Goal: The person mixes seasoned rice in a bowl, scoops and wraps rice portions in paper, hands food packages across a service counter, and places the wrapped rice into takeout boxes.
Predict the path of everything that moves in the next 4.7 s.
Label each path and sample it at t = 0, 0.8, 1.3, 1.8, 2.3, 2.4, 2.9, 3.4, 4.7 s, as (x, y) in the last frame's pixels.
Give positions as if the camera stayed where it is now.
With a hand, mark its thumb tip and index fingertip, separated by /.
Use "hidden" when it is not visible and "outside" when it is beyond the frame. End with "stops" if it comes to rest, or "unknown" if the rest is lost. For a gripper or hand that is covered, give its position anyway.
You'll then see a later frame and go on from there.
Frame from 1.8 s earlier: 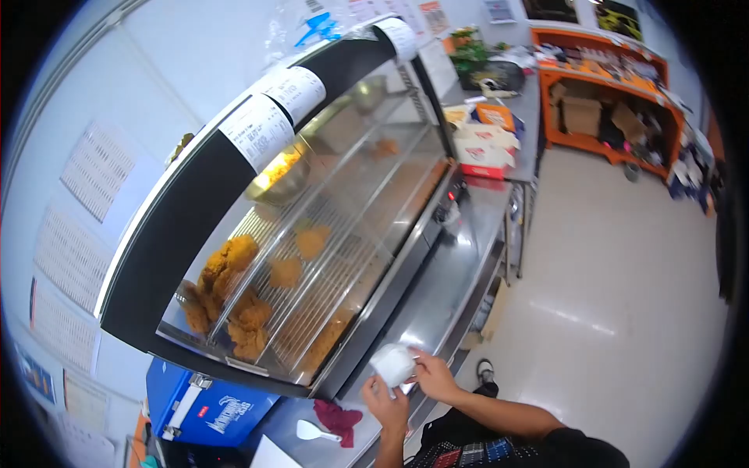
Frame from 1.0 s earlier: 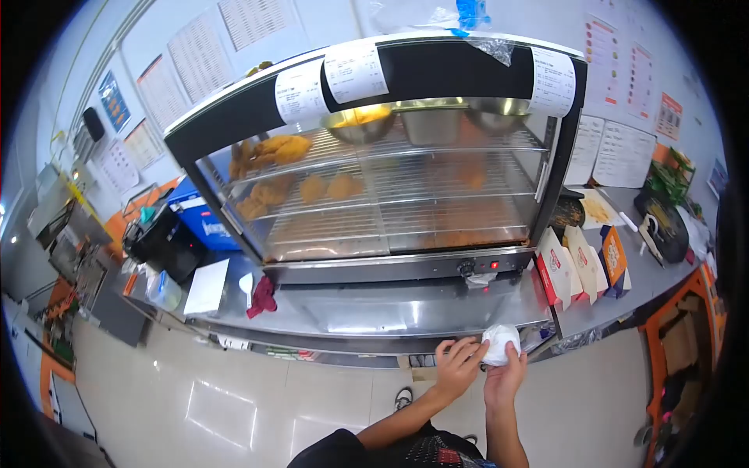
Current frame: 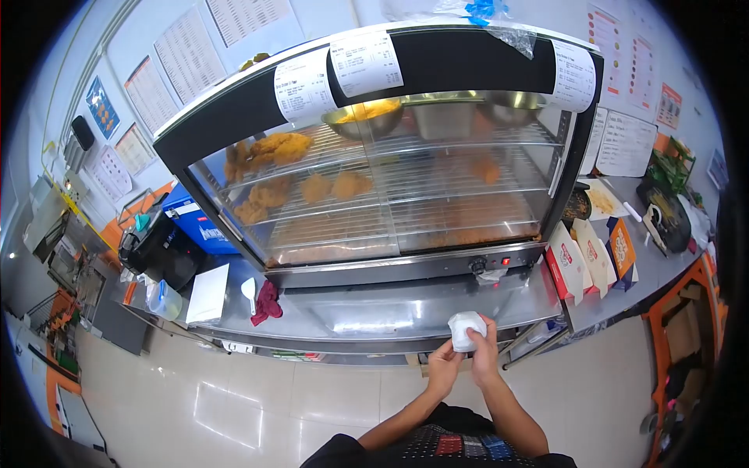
white paper-wrapped rice portion: (467, 331) (474, 338) (539, 331) (616, 307) (649, 258) (650, 252) (603, 307) (548, 352) (440, 377)
left hand: (462, 348)/(461, 334) (475, 337)/(471, 334) (544, 332)/(534, 328) (582, 309)/(574, 294) (614, 272)/(613, 263) (607, 275)/(606, 269) (609, 310)/(593, 301) (554, 343)/(546, 340) (407, 379)/(410, 379)
right hand: (469, 330)/(476, 314) (487, 331)/(484, 320) (551, 323)/(544, 316) (623, 297)/(618, 290) (657, 249)/(651, 246) (656, 243)/(650, 240) (610, 299)/(603, 291) (558, 335)/(547, 332) (431, 362)/(430, 365)

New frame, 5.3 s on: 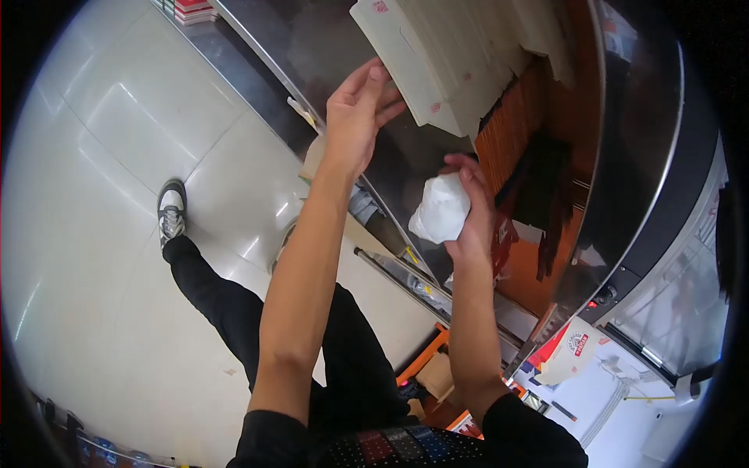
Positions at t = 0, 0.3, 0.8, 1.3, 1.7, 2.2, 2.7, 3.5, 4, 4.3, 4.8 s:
white paper-wrapped rice portion: (441, 208) (429, 179) (444, 135) (445, 317) (436, 449) (468, 439) (537, 381) (522, 365) (518, 369) (518, 371) (526, 364)
red and white takeout box: (439, 64) (427, 49) (417, 47) (353, 314) (510, 459) (552, 433) (548, 387) (535, 368) (530, 372) (528, 376) (536, 369)
left hand: (378, 64)/(387, 59) (382, 56)/(390, 55) (397, 107)/(388, 110) (320, 366)/(305, 341) outside (552, 417)/(548, 422) (554, 372)/(550, 374) (525, 376)/(520, 370) (517, 377)/(514, 372) (517, 378)/(514, 374) (524, 372)/(520, 369)
right hand: (465, 167)/(450, 154) (449, 129)/(432, 109) (480, 110)/(432, 82) (487, 283)/(467, 262) (447, 440)/(445, 437) (469, 442)/(472, 436) (537, 383)/(541, 377) (538, 344)/(536, 340) (531, 354)/(529, 352) (529, 359)/(527, 357) (539, 350)/(535, 349)

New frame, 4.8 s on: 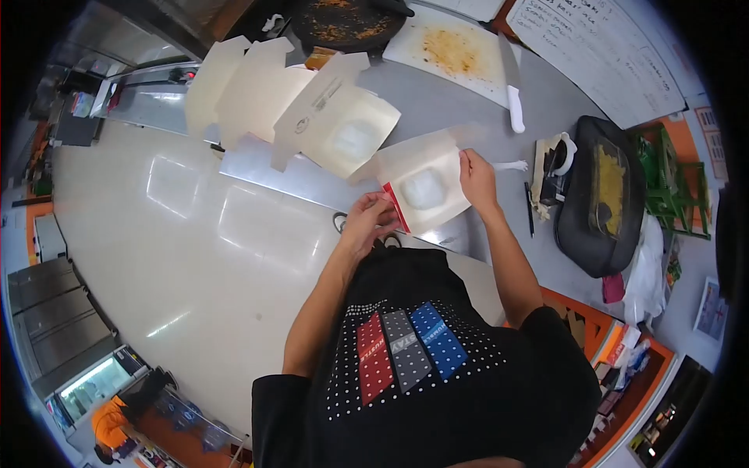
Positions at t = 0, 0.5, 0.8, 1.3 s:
red and white takeout box: (423, 179) (425, 174) (421, 171) (401, 187)
left hand: (389, 197)/(389, 196) (386, 195)/(386, 194) (386, 195)/(385, 194) (371, 211)/(375, 211)
right hand: (464, 152)/(465, 159) (408, 204)/(411, 196) (392, 207)/(390, 201) (372, 187)/(372, 184)

